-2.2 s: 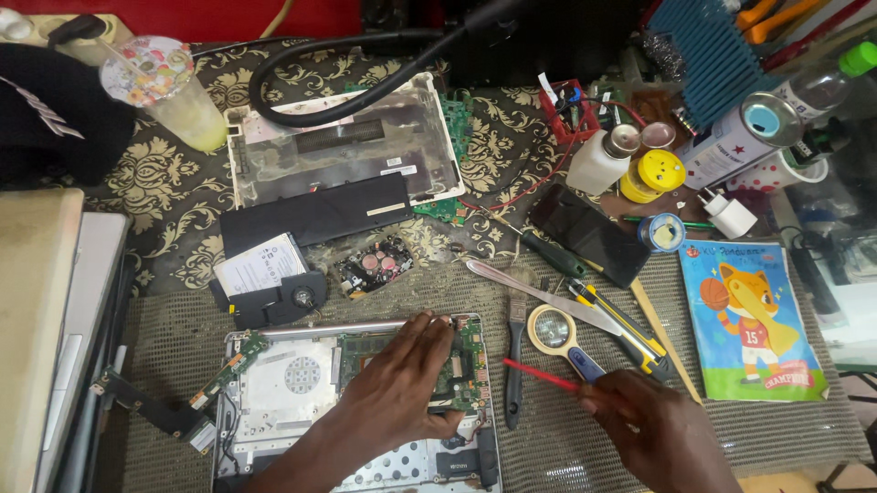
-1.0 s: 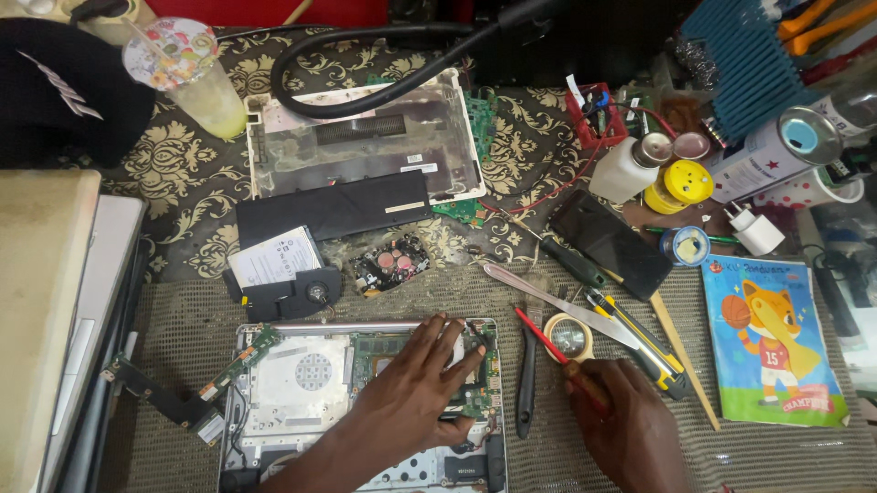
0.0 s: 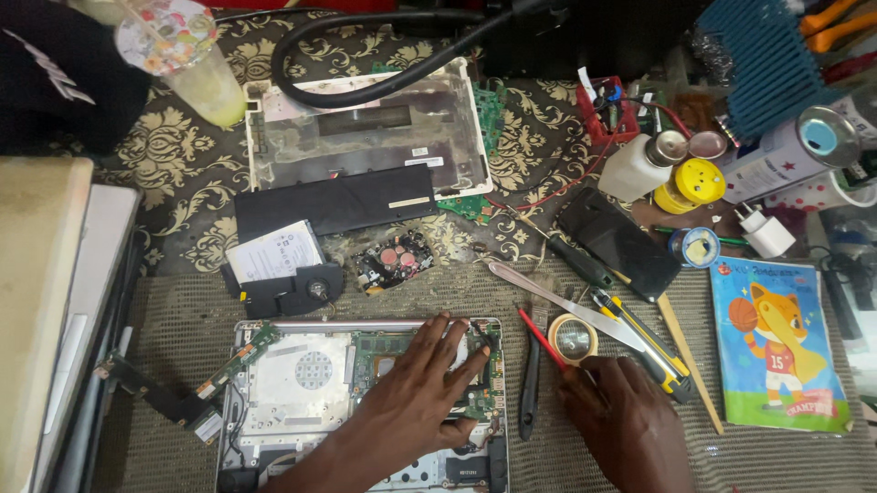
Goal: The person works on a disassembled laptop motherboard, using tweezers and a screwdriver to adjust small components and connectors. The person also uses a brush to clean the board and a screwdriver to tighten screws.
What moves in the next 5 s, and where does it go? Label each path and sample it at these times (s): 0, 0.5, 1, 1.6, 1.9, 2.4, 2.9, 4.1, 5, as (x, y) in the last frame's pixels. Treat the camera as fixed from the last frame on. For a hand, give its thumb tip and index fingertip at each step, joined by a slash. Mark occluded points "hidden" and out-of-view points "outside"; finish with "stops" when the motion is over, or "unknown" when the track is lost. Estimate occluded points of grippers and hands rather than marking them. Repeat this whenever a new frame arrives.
red-shaft screwdriver with brown handle: (565, 364) (548, 346) (547, 348) (576, 369) (586, 411) (584, 453) (575, 454) (608, 438) (587, 428)
right hand: (565, 396)/(582, 380) (531, 370)/(526, 359) (545, 368)/(544, 368) (595, 419)/(588, 378) (614, 448)/(592, 418) (607, 466)/(594, 461) (592, 464)/(583, 466) (619, 450)/(609, 442) (602, 446)/(596, 422)

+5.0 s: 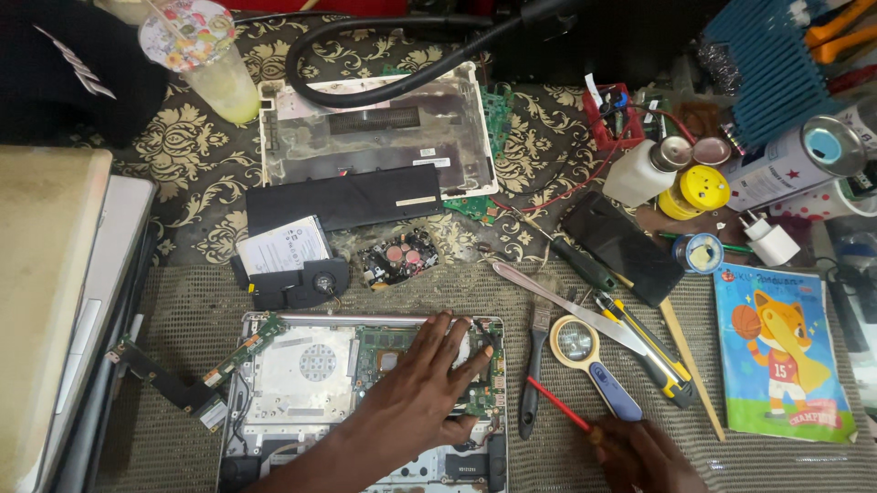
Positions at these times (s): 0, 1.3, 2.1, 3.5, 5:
red-shaft screwdriver with brown handle: (586, 429) (570, 415) stops
dark green-handled screwdriver: (558, 245) (558, 245) (580, 250) (523, 323) (508, 304)
left hand: (473, 425)/(490, 350) (473, 424)/(468, 340) (472, 426)/(468, 340) (472, 427)/(467, 345) (465, 428)/(463, 350)
right hand: (601, 449)/(596, 425) (615, 360)/(612, 344) (602, 279)/(586, 246) (508, 333)/(484, 329) (476, 309)/(466, 292)

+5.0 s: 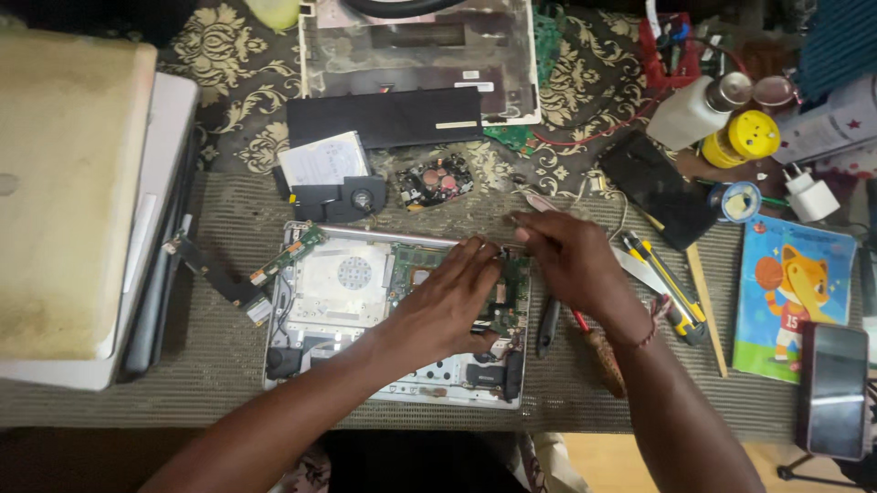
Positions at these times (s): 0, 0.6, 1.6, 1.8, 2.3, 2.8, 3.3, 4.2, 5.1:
dark green-handled screwdriver: (545, 231) (488, 174) (537, 173) (532, 174) (529, 175) (539, 181) (521, 178) (483, 173) (482, 177)
right hand: (518, 230)/(509, 213) (457, 179)/(452, 179) (447, 181)/(455, 178) (455, 186)/(454, 173) (447, 181)/(447, 180) (441, 176)/(459, 196) (442, 160)/(439, 186) (442, 183)/(423, 174) (446, 154)/(441, 153)

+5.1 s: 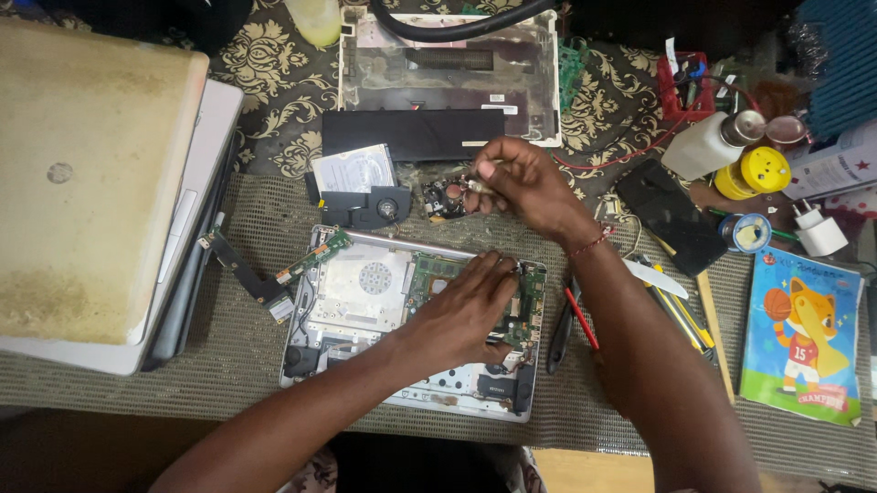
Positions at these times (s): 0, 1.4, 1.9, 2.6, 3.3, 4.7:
dark green-handled screwdriver: (507, 193) (505, 186) (499, 186) (561, 164) (599, 249) (593, 238)
right hand: (473, 170)/(468, 169) (462, 182)/(456, 192) (477, 166)/(471, 173) (536, 143)/(537, 132) (586, 255)/(567, 220) (583, 249)/(554, 244)

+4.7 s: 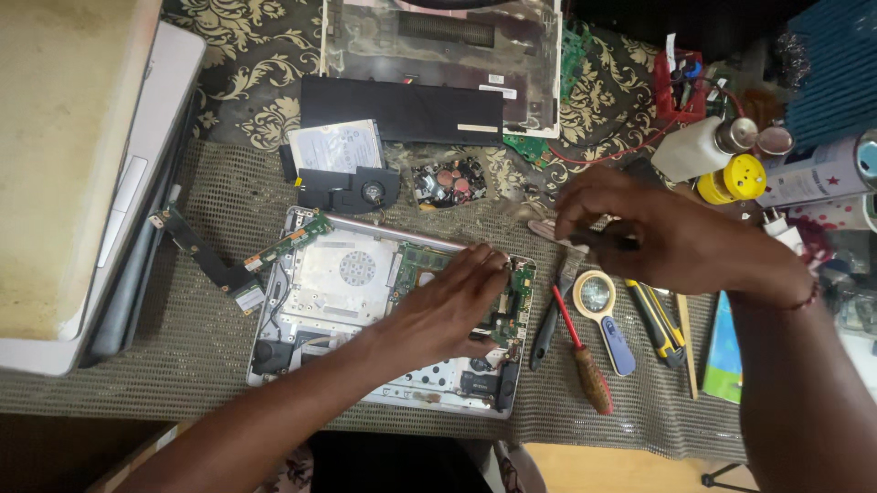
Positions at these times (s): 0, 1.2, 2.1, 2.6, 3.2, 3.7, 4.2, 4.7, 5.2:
dark green-handled screwdriver: (603, 241) (550, 130) (561, 135) (574, 143) (562, 156) (561, 162) (574, 209) (583, 260) (572, 246)
left hand: (490, 354)/(506, 276) (494, 344)/(495, 288) (482, 180)/(486, 167) (474, 193)/(479, 174) (486, 200)/(502, 171) (492, 182)/(511, 158) (485, 215)/(516, 201) (479, 274)/(506, 255) (485, 275)/(497, 258)
right hand: (590, 251)/(562, 245) (572, 162)/(578, 137) (595, 122)/(583, 117) (611, 120)/(596, 133) (592, 130)/(579, 139) (584, 134)/(573, 146) (594, 166)/(581, 182) (616, 203)/(597, 195) (619, 186)/(600, 200)

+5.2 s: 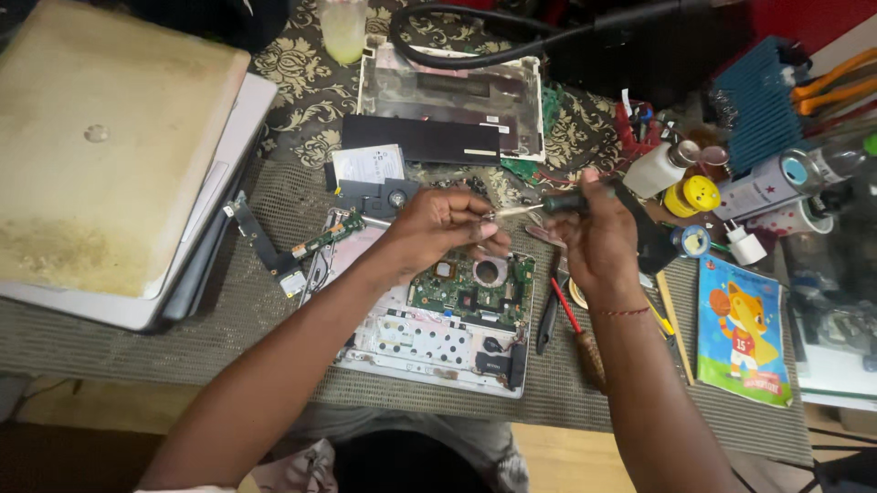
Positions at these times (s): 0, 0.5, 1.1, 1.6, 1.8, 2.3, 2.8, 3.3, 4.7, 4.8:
dark green-handled screwdriver: (555, 204) (527, 196) (565, 197) (558, 187) stops
left hand: (491, 232)/(499, 223) (486, 180)/(487, 181) (442, 202)/(438, 206) (410, 238)/(415, 234) (389, 255)/(392, 245) (438, 291)/(468, 272) (490, 266)/(514, 268) (522, 266)/(529, 261) stops
right hand: (588, 177)/(576, 192) (514, 214)/(517, 213) (566, 220)/(577, 211) (477, 197)/(474, 184) (465, 188)/(460, 176) (510, 183)/(516, 179) (550, 243)/(556, 224) (528, 266)/(528, 262) (513, 261)/(515, 259) (514, 261)/(516, 260)

